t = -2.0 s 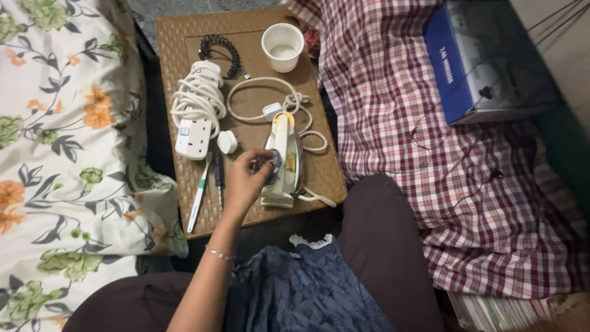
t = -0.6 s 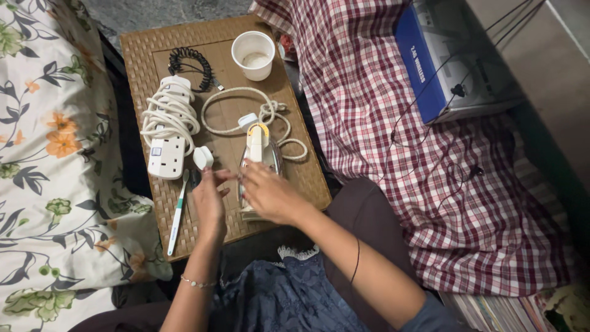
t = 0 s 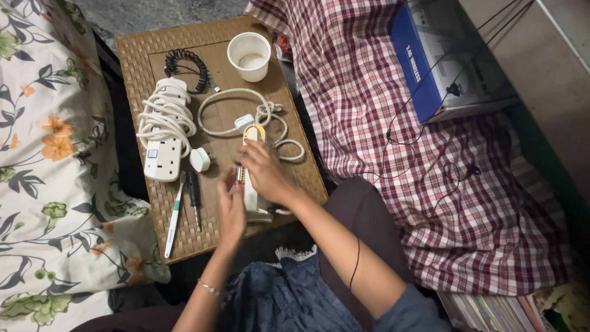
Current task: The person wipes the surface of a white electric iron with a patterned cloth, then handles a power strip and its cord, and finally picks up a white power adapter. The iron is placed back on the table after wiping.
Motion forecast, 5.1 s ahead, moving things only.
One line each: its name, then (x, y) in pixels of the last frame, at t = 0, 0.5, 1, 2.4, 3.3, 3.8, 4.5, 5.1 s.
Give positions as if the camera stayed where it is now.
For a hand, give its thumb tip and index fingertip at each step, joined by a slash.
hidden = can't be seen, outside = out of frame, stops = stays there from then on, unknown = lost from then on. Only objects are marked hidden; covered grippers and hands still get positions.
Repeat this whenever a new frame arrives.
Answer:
small patterned cloth: (249, 148) (251, 128) (263, 129) (273, 195) (274, 196) (268, 184) (242, 175) (235, 165)
left hand: (237, 184)/(231, 169) (265, 195)/(246, 171) (267, 200)/(245, 171) (275, 211)/(245, 170) (270, 201)/(247, 170) (246, 196)/(245, 173) (252, 177)/(249, 165) (235, 176)/(230, 155)
right hand: (250, 168)/(238, 159) (252, 138)/(251, 123) (259, 136)/(260, 125) (278, 206)/(270, 194) (268, 187)/(262, 178) (268, 188)/(265, 180) (268, 174)/(267, 160) (268, 169)/(271, 159)

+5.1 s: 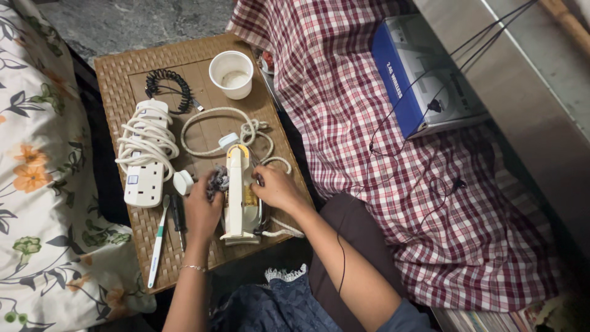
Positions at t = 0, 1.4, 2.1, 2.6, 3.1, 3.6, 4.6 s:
small patterned cloth: (218, 183) (222, 210) (224, 197) (227, 202) (233, 185) (226, 190) (252, 180)
left hand: (219, 194)/(213, 173) (219, 221)/(216, 204) (222, 210)/(218, 200) (223, 212)/(223, 203) (211, 200)/(227, 196) (206, 199)/(224, 198) (237, 217)/(226, 199)
right hand: (253, 185)/(256, 175) (256, 186)/(258, 175) (238, 211)/(224, 191) (235, 218)/(229, 198) (239, 208)/(236, 192) (231, 207)/(228, 192) (253, 198)/(247, 182)

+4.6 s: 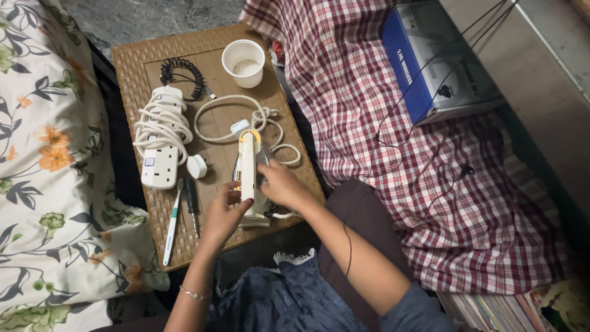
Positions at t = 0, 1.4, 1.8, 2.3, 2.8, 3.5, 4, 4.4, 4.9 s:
white electric iron: (252, 177) (251, 180) (251, 183) (243, 160) (248, 156) (232, 173) (233, 182) (220, 191) (233, 191)
small patterned cloth: (264, 166) (272, 189) (265, 168) (272, 150) (280, 140) (261, 159) (263, 175) (225, 170) (265, 176)
left hand: (250, 201)/(239, 184) (252, 175)/(235, 164) (248, 150)/(254, 167) (256, 159)/(257, 176) (249, 182)/(249, 186) (218, 197)/(234, 194) (228, 198)/(209, 173) (233, 208)/(209, 191) (239, 206)/(210, 189)
right hand: (265, 184)/(259, 168) (275, 195)/(277, 190) (271, 175)/(269, 160) (271, 148)/(265, 146) (274, 141)/(269, 129) (268, 151)/(258, 140) (272, 160)/(264, 154) (228, 179)/(223, 150) (271, 170)/(264, 159)

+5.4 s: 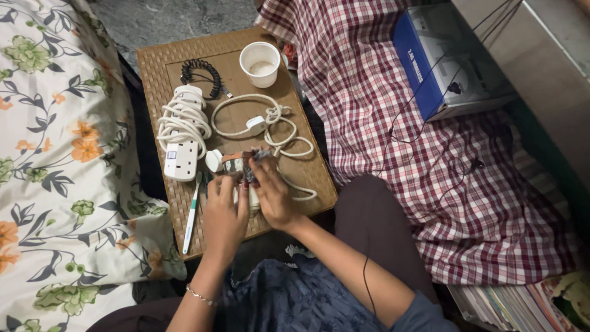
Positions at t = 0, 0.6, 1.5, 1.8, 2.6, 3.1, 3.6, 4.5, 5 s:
small patterned cloth: (255, 163) (271, 185) (278, 184) (278, 177) (263, 166) (264, 164) (279, 173) (246, 166) (235, 170)
left hand: (244, 188)/(239, 178) (249, 189)/(240, 186) (253, 191)/(240, 186) (254, 192)/(240, 186) (248, 190)/(238, 183) (248, 190)/(237, 183) (254, 194)/(238, 185) (244, 188)/(224, 167) (244, 195)/(234, 180)
right hand: (256, 185)/(252, 160) (268, 191)/(270, 181) (270, 187)/(275, 179) (273, 180)/(273, 173) (271, 180)/(268, 165) (271, 172)/(267, 157) (277, 176)/(271, 168) (260, 183)/(256, 164) (255, 188)/(253, 181)

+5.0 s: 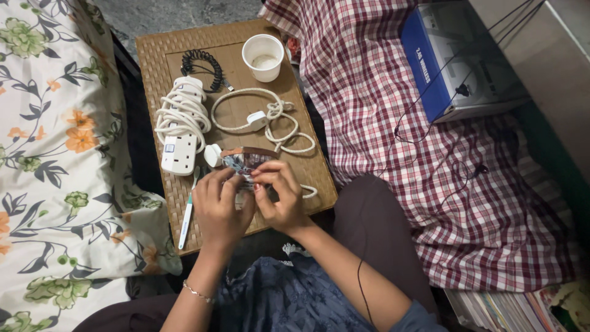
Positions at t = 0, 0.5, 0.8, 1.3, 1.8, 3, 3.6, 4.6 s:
small patterned cloth: (239, 167) (225, 181) (225, 176) (228, 167) (227, 183) (234, 165) (255, 171) (258, 185)
left hand: (247, 192)/(237, 176) (224, 189)/(218, 176) (227, 186)/(221, 169) (226, 177)/(218, 150) (216, 168)/(233, 160) (251, 185)/(220, 154) (241, 193)/(244, 162) (255, 205)/(245, 154)
right hand: (259, 185)/(258, 178) (249, 184)/(257, 155) (238, 192)/(248, 155) (243, 190)/(249, 155) (244, 190)/(249, 155) (239, 190)/(248, 162) (256, 182)/(266, 171) (267, 194)/(261, 183)

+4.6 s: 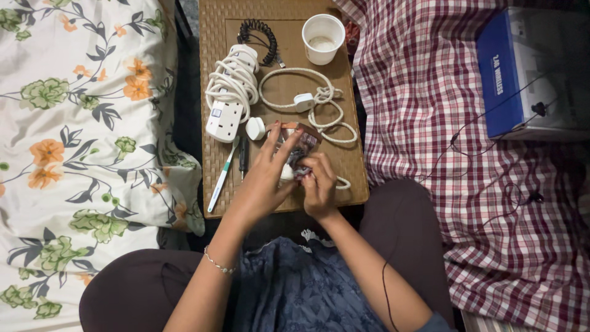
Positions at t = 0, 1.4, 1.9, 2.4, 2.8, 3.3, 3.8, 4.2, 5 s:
white electric iron: (293, 151) (296, 153) (298, 148) (296, 148) (297, 148) (306, 147) stops
small patterned cloth: (301, 165) (321, 143) (300, 122) (300, 114) (282, 113) (313, 137) (297, 142) (295, 149) (304, 172)
left hand: (295, 184)/(298, 131) (289, 181)/(283, 123) (283, 175)/(291, 120) (291, 170)/(283, 122) (290, 168)/(288, 123) (299, 164)/(290, 123) (301, 168)/(298, 125) (284, 160)/(288, 134) (296, 177)/(287, 147)
right hand: (309, 176)/(304, 164) (322, 147)/(318, 139) (317, 143)/(307, 128) (314, 136)/(304, 124) (299, 111)/(285, 115) (318, 143)/(308, 134) (310, 164)/(308, 150) (304, 176)/(304, 163) (297, 174)/(307, 169)

